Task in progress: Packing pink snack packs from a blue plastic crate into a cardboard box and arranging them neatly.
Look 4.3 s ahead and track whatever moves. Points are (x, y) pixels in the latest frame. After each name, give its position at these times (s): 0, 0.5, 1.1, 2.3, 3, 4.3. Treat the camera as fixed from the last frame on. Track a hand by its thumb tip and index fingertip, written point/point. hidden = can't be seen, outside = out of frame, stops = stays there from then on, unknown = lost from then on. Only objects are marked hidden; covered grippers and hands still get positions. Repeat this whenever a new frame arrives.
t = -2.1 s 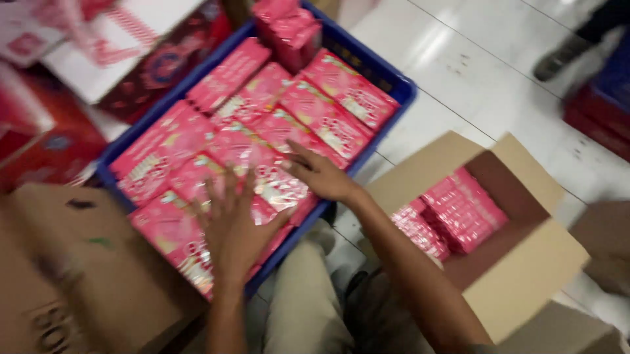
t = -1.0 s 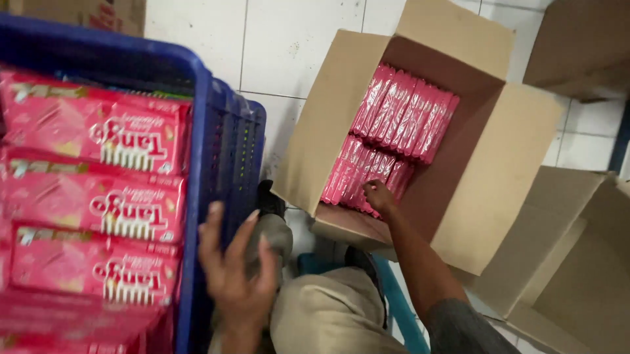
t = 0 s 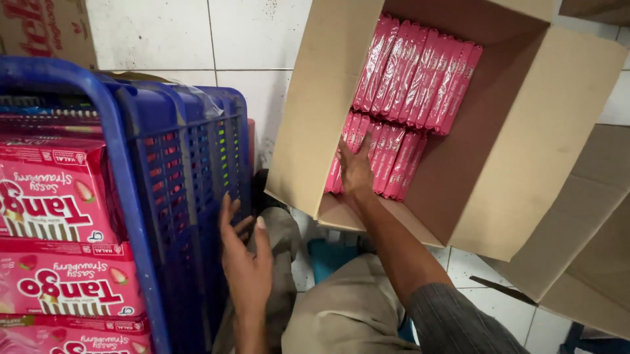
pink Tango wafer pack bundle: (350, 149) (350, 146) (381, 159) (10, 345) outside (35, 330)
left hand: (257, 224)/(227, 198) (284, 248)/(279, 252) outside/(248, 322) outside outside outside
right hand: (344, 138)/(365, 131) (333, 159)/(363, 127) (388, 181)/(397, 154) outside outside outside

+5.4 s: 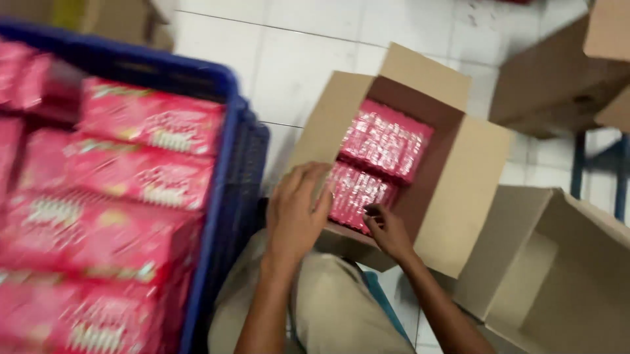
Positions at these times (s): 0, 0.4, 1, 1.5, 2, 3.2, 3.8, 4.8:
pink Tango wafer pack bundle: (412, 151) (412, 151) (420, 145) (416, 143) (418, 168) (269, 157) (188, 150) (130, 143)
left hand: (330, 191)/(329, 166) (376, 226)/(363, 220) (340, 213)/(336, 203) (257, 242)/(256, 222) unknown
right hand: (363, 218)/(363, 208) (400, 187)/(401, 186) (401, 173)/(395, 181) (400, 171)/(396, 177) (428, 170)/(427, 174) (307, 164)/(290, 153) (179, 165)/(205, 157) (200, 238)/(206, 177)

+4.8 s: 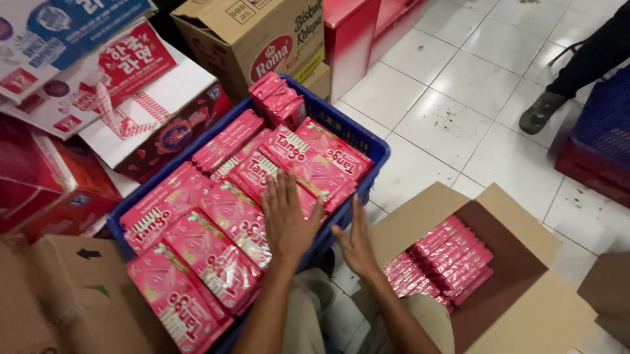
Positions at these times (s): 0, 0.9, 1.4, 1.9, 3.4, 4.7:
pink Tango wafer pack bundle: (464, 260) (464, 260) (464, 260) (474, 261) (425, 248) (363, 127)
left hand: (323, 200)/(289, 173) (340, 201)/(317, 176) (422, 243)/(427, 221) (427, 258)/(426, 232) (427, 261)/(416, 222) (344, 149)/(335, 113)
right hand: (332, 229)/(354, 197) (463, 308)/(459, 299) (454, 291)/(457, 292) (453, 278)/(446, 287) (455, 261)/(470, 244) (361, 163)/(356, 148)

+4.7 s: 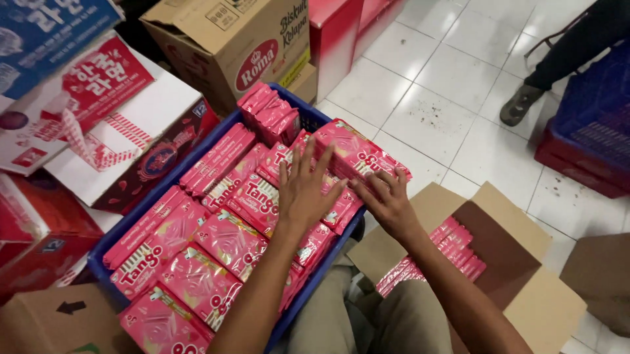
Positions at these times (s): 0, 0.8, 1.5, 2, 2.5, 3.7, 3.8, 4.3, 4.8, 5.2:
pink Tango wafer pack bundle: (362, 157) (331, 160) (326, 158) (330, 161) stops
left hand: (345, 186)/(332, 146) (336, 183)/(326, 151) (306, 160)/(281, 139) (335, 177)/(318, 151) (431, 237)/(417, 200) (458, 263)/(441, 255) (453, 265)/(439, 256) (456, 268)/(439, 260) stops
right hand: (361, 195)/(356, 181) (344, 173)/(352, 154) (340, 173)/(348, 155) (359, 174)/(372, 154) (425, 285)/(426, 280) (439, 267)/(429, 284) (436, 266)/(430, 286) (434, 276)/(428, 277) (436, 276)/(433, 273) (434, 280)/(431, 279)

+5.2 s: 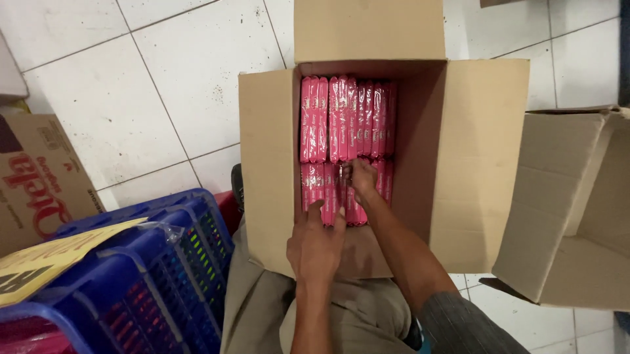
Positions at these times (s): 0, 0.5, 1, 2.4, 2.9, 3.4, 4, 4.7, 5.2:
pink Tango wafer pack bundle: (343, 119) (366, 183) (383, 294) outside outside outside outside outside outside
left hand: (340, 207)/(321, 204) (350, 231)/(332, 212) (343, 256)/(345, 241) outside outside outside outside outside outside
right hand: (351, 162)/(347, 164) (379, 189)/(377, 193) (403, 315)/(401, 309) outside outside outside outside outside outside

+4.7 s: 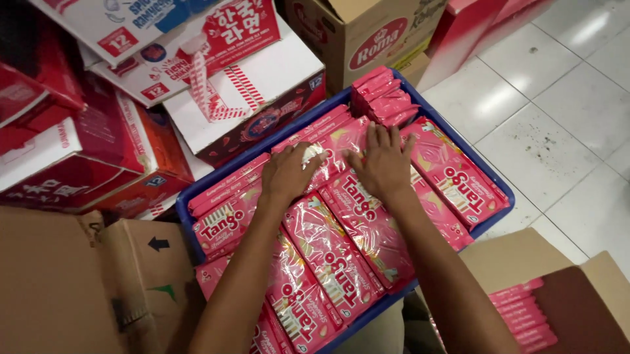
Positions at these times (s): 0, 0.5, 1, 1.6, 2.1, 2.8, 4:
pink Tango wafer pack bundle: (514, 293) (514, 293) (514, 293) (514, 293) (514, 293) (523, 291) outside
left hand: (323, 154)/(312, 148) (334, 150)/(327, 129) (357, 158)/(348, 133) (547, 251)/(561, 213) (496, 313)/(508, 293) (479, 303)/(482, 287) outside
right hand: (348, 151)/(371, 125) (395, 153)/(425, 131) (394, 193)/(421, 160) outside/(502, 353) (485, 353)/(481, 347) (488, 307)/(482, 306) outside

